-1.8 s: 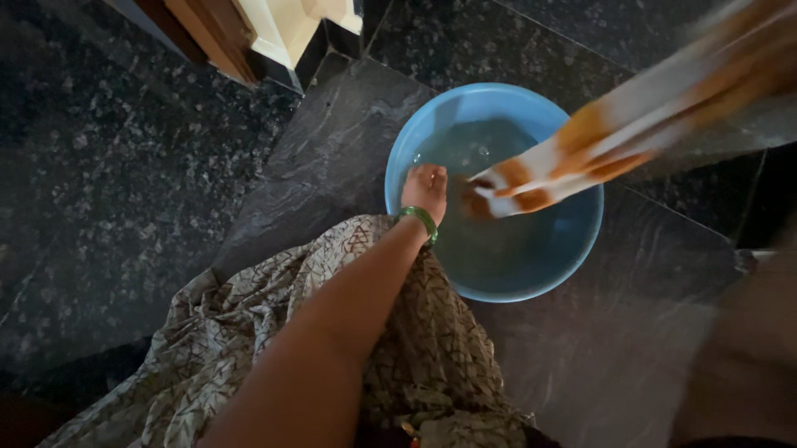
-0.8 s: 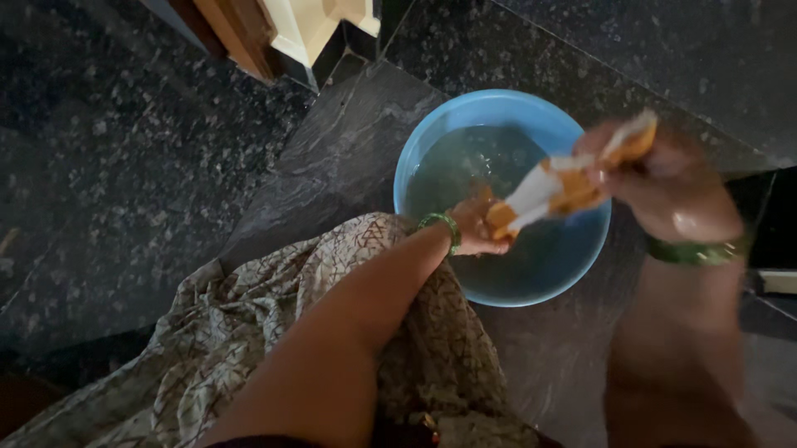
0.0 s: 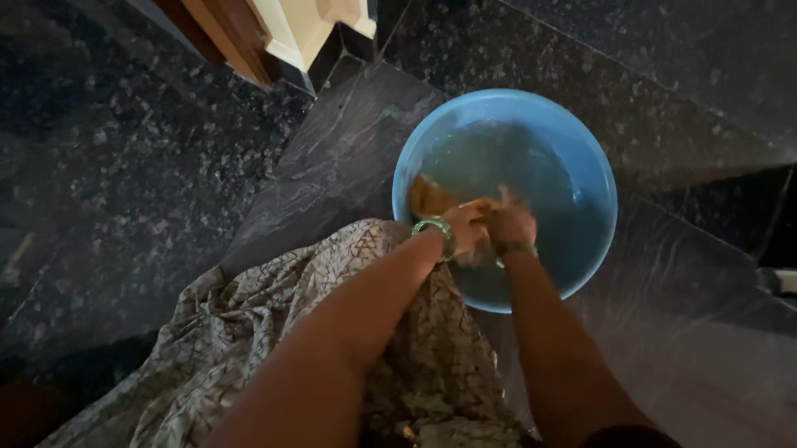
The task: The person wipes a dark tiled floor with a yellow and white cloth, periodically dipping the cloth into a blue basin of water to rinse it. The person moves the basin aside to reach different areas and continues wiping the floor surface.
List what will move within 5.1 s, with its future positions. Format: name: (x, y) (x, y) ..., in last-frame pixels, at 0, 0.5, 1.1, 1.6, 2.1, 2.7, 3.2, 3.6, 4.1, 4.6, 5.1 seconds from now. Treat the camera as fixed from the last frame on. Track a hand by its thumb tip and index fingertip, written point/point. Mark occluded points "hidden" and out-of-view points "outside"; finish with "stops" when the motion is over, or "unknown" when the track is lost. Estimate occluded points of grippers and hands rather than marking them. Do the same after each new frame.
yellow and white striped cloth: (455, 209) (494, 218) (488, 232) (482, 235) (491, 221) (484, 233) (520, 212) (542, 207) (545, 192) (547, 206) (524, 174)
left hand: (485, 225)/(485, 220) (464, 211)/(467, 205) (473, 209)/(480, 204) (465, 199)/(472, 192) (465, 202)/(467, 195) (463, 197)/(464, 192) (489, 201)/(480, 209) (514, 161)/(520, 178) (535, 153)/(568, 168) (552, 201)/(557, 211) (518, 218)/(492, 197)
right hand: (483, 215)/(504, 188) (496, 217)/(528, 187) (491, 233)/(520, 197) (487, 267)/(504, 218) (483, 244)/(485, 214) (506, 241)/(509, 219) (539, 195)/(562, 155) (569, 245)/(598, 177) (581, 155)/(563, 141) (572, 180)/(565, 149) (499, 173)/(524, 163)

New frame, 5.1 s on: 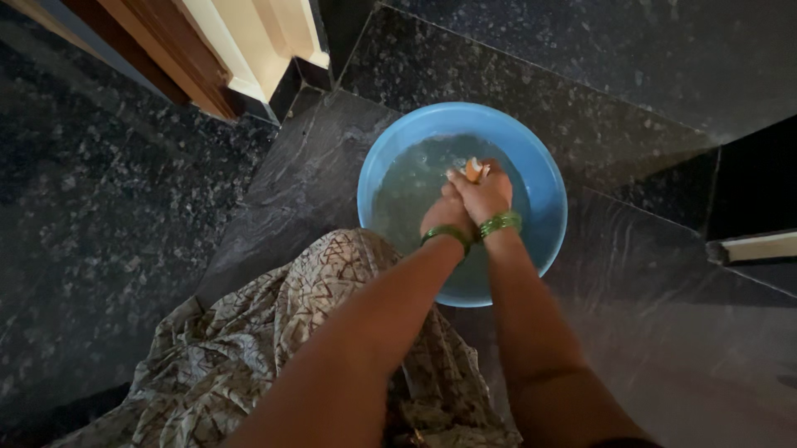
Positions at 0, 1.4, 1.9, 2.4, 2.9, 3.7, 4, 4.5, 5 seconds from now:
yellow and white striped cloth: (473, 172) (493, 177) (476, 178) (410, 175) (352, 165) (368, 162) (376, 159) (376, 160) (363, 152)
blue plastic basin: (462, 204) (462, 204) (462, 204) (462, 204) (469, 204) (603, 280) (686, 337) (778, 414) (757, 400)
left hand: (473, 213)/(449, 197) (503, 225)/(496, 217) (474, 223)/(445, 190) (427, 206)/(401, 190) (379, 180)/(347, 168) (391, 176)/(356, 155) (399, 176)/(365, 155) (398, 179)/(370, 161) (387, 171)/(355, 150)
right hand: (451, 173)/(473, 163) (462, 189)/(476, 188) (450, 182)/(462, 185) (426, 177)/(424, 173) (368, 176)/(362, 153) (490, 237)/(509, 206) (574, 287)/(590, 258) (688, 369)/(703, 341) (573, 377)/(612, 355)

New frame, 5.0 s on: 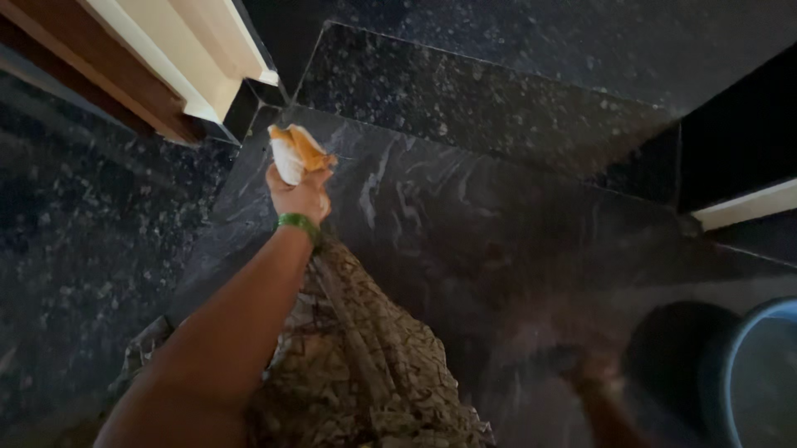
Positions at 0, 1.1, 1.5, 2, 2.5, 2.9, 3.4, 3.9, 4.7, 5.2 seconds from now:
yellow and white striped cloth: (299, 153) (401, 35) (365, 58) (336, 28) (424, 58) (398, 35) (413, 63) (424, 93) outside (431, 129)
left hand: (324, 168)/(292, 152) (414, 39)/(403, 45) (381, 32)/(376, 13) outside (413, 34)/(406, 51) outside outside/(446, 50) (438, 54)/(449, 33) outside (368, 162)/(373, 163)
right hand: (554, 364)/(593, 338) (510, 198)/(520, 185) outside (344, 12)/outside (427, 6)/outside (459, 32)/(418, 58) (481, 8)/(445, 4) (459, 59)/(467, 48) outside (502, 190)/(499, 188)

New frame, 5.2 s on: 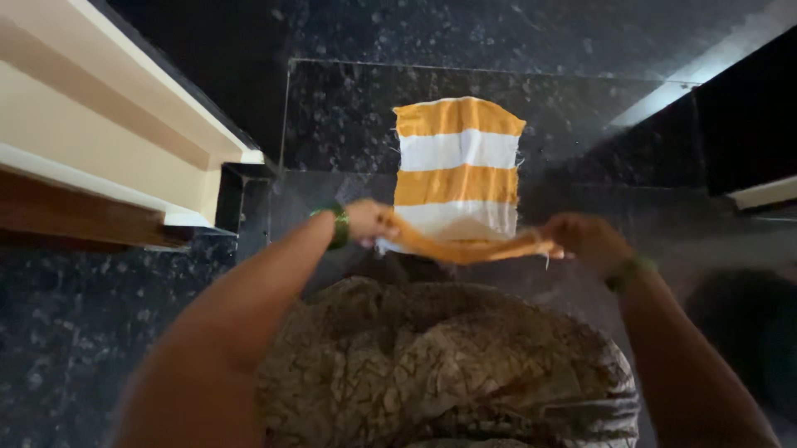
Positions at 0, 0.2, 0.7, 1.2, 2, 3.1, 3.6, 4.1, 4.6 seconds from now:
yellow and white striped cloth: (457, 180) (463, 165) (460, 158) (393, 122) (371, 158) (342, 91) (353, 158) (341, 71) (350, 165)
left hand: (396, 234)/(399, 229) (406, 144)/(396, 132) (409, 217)/(370, 167) (401, 222)/(374, 179) (379, 181)/(357, 168) (340, 127)/(323, 107) (344, 157)/(331, 140) (328, 61)/(320, 44) (340, 173)/(322, 154)
right hand: (553, 235)/(547, 231) (561, 156)/(562, 150) (446, 152)/(474, 129) (362, 139)/(369, 109) (373, 167)/(378, 145) (338, 113)/(360, 79) (349, 156)/(357, 136) (330, 56)/(343, 29) (346, 170)/(359, 140)

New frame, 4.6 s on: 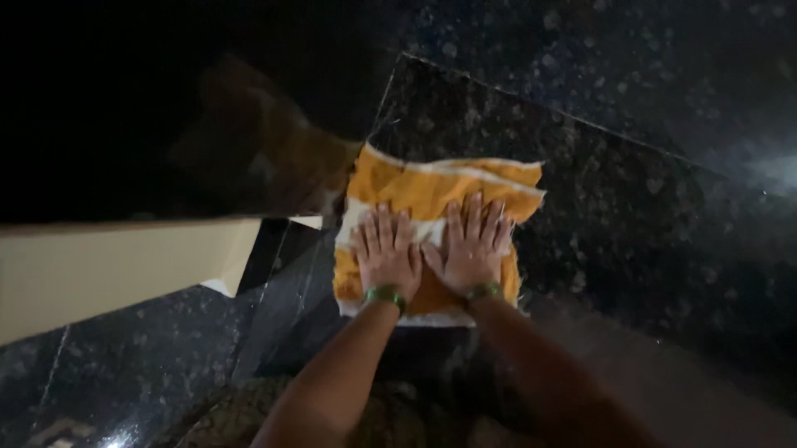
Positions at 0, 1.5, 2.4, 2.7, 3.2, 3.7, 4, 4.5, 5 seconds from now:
yellow and white striped cloth: (433, 236) (435, 259) (457, 131) (404, 209) (554, 262) (429, 221) (429, 141) (585, 170) (443, 125)
left hand: (417, 244)/(402, 208) (429, 249)/(410, 211) (443, 131)/(430, 90) (401, 215)/(391, 164) (566, 276)/(565, 211) (424, 216)/(405, 176) (425, 151)/(411, 85) (574, 173)/(567, 132) (427, 114)/(409, 81)
right hand: (426, 243)/(456, 202) (433, 266)/(448, 221) (457, 152)/(467, 98) (383, 249)/(398, 197) (534, 302)/(571, 247) (414, 262)/(427, 211) (426, 168)/(425, 111) (585, 174)/(599, 151) (437, 122)/(440, 95)

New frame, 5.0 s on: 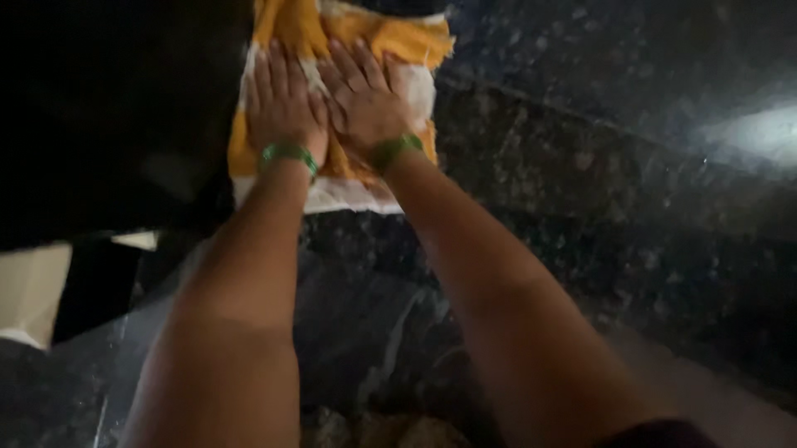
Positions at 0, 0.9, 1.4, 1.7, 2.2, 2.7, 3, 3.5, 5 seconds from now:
yellow and white striped cloth: (336, 102) (429, 142) (443, 243) (641, 272) (564, 198) outside outside (657, 311) (519, 237)
left hand: (315, 89)/(287, 47) (410, 157)/(391, 104) (438, 243)/(419, 201) (627, 271)/(637, 222) (555, 214)/(537, 164) outside outside (638, 315)/(660, 273) (508, 259)/(497, 198)
right hand: (322, 99)/(327, 63) (417, 172)/(442, 131) (444, 256)/(463, 215) (633, 279)/(667, 248) (563, 203)/(580, 157) outside outside (630, 313)/(693, 300) (512, 271)/(541, 222)

